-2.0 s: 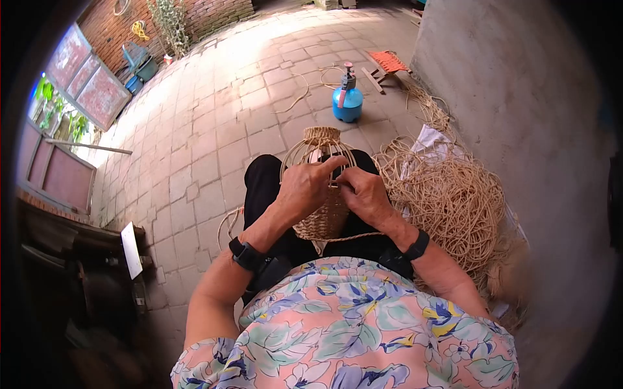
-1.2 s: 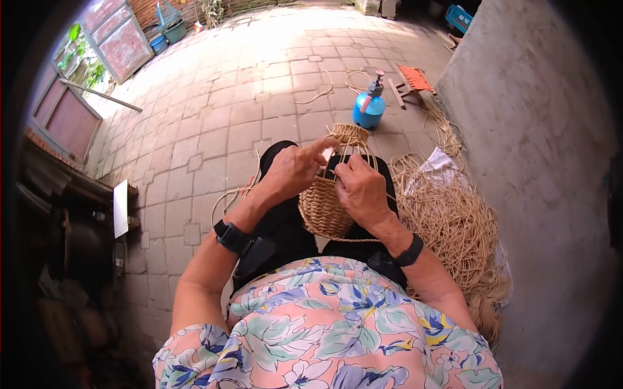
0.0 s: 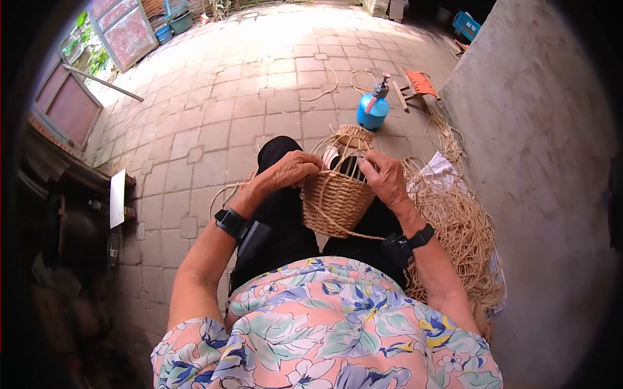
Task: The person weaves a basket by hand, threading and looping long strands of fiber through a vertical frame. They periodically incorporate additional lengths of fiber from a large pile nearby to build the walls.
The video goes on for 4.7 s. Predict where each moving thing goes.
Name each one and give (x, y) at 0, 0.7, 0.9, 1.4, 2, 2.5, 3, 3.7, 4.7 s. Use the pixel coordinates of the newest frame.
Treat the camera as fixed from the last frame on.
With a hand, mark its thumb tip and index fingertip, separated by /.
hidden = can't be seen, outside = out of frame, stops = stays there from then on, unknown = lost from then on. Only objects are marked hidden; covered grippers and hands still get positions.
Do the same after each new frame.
twisted fiber weaving strand: (356, 160) (354, 151) (347, 128) (334, 163) (344, 164) (345, 163) (343, 165) (344, 165) (369, 174)
left hand: (316, 170)/(322, 174) (349, 156)/(349, 149) (309, 107)/(316, 106) (313, 171)/(316, 164) (336, 173)/(338, 165) (335, 174)/(336, 169) stops
right hand: (363, 161)/(369, 165) (362, 155)/(363, 144) (375, 163)/(377, 157) (347, 175)/(351, 167) (345, 164)/(352, 167) (348, 163)/(356, 171) (347, 170)/(351, 168) (350, 163)/(351, 157) (390, 148)/(387, 152)

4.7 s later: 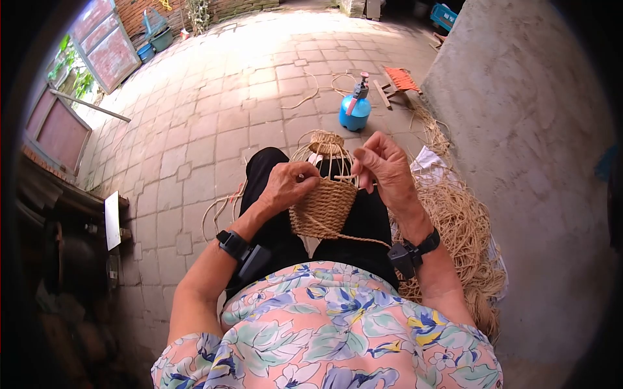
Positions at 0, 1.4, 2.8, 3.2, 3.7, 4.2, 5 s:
twisted fiber weaving strand: (345, 177) (320, 185) (321, 185) (322, 184) (323, 186) (320, 185) (328, 187)
right hand: (361, 150)/(359, 154) (330, 183)/(325, 179) (325, 179)/(327, 174) (326, 182)/(328, 175) (324, 175)/(330, 172) (323, 167)/(330, 165) (330, 175)/(327, 169)

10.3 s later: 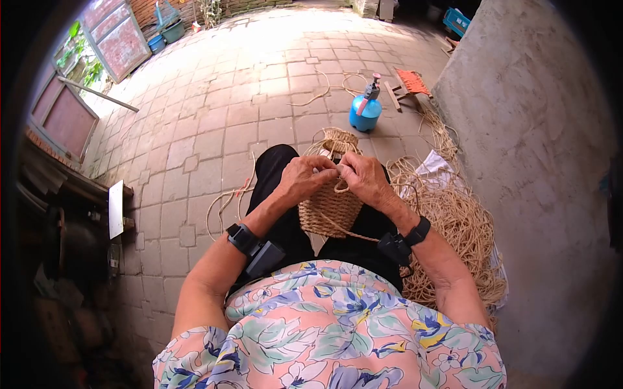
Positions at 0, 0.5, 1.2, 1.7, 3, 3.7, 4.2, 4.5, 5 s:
right hand: (342, 166)/(344, 167) (348, 177)/(346, 172) (344, 172)/(346, 178) (346, 174)/(354, 175) (345, 173)/(347, 175) (345, 172)/(349, 170) (343, 171)/(349, 170) (346, 179)/(349, 175) (352, 178)/(351, 172)

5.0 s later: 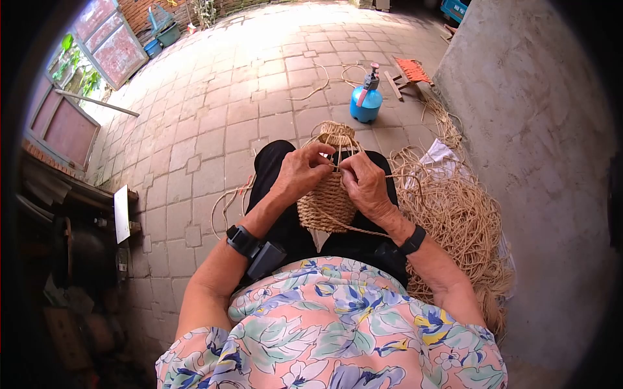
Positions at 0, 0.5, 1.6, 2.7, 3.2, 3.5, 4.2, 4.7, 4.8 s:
twisted fiber weaving strand: (337, 169) (336, 169) hidden (371, 180) (341, 169) (360, 176) (368, 176) stops
left hand: (329, 168)/(329, 155) (328, 167)/(327, 163) (331, 163)/(334, 159) (331, 166)/(328, 165) (325, 162)/(321, 167) (327, 166)/(322, 168) (331, 163)/(333, 159) (339, 155)/(352, 152) (343, 162)/(352, 159)
right hand: (348, 171)/(347, 165) (344, 172)/(348, 169) (284, 204)/(263, 180) (368, 161)/(371, 156) (350, 172)/(351, 168) (378, 166)/(374, 166) (383, 175)/(384, 180) stops

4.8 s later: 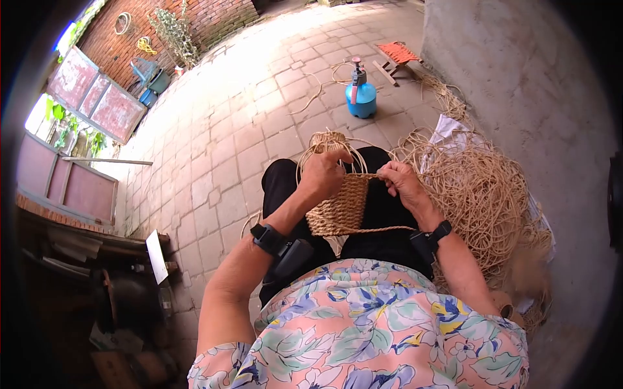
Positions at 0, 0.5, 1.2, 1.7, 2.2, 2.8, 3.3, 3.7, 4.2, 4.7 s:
twisted fiber weaving strand: (366, 176) (366, 184) (367, 173) (384, 175) (380, 171) (363, 130) (349, 134) (343, 173) (368, 176) (335, 150)
left hand: (337, 167)/(346, 161) (305, 174)/(303, 169) (330, 182)/(328, 170) (347, 178)/(347, 172) (314, 178)/(315, 176) (338, 170)/(339, 166) (321, 183)/(321, 176) (321, 182)/(327, 178) (333, 173)/(339, 168) (320, 171)/(322, 166)
right hand: (379, 170)/(383, 177) (382, 187)/(384, 189) (392, 176)/(383, 181) (382, 174)/(374, 183) (373, 172)/(366, 178) (353, 139)/(350, 139) (326, 161)/(327, 155) (347, 163)/(346, 156) (382, 167)/(381, 169) (347, 162)/(349, 155)

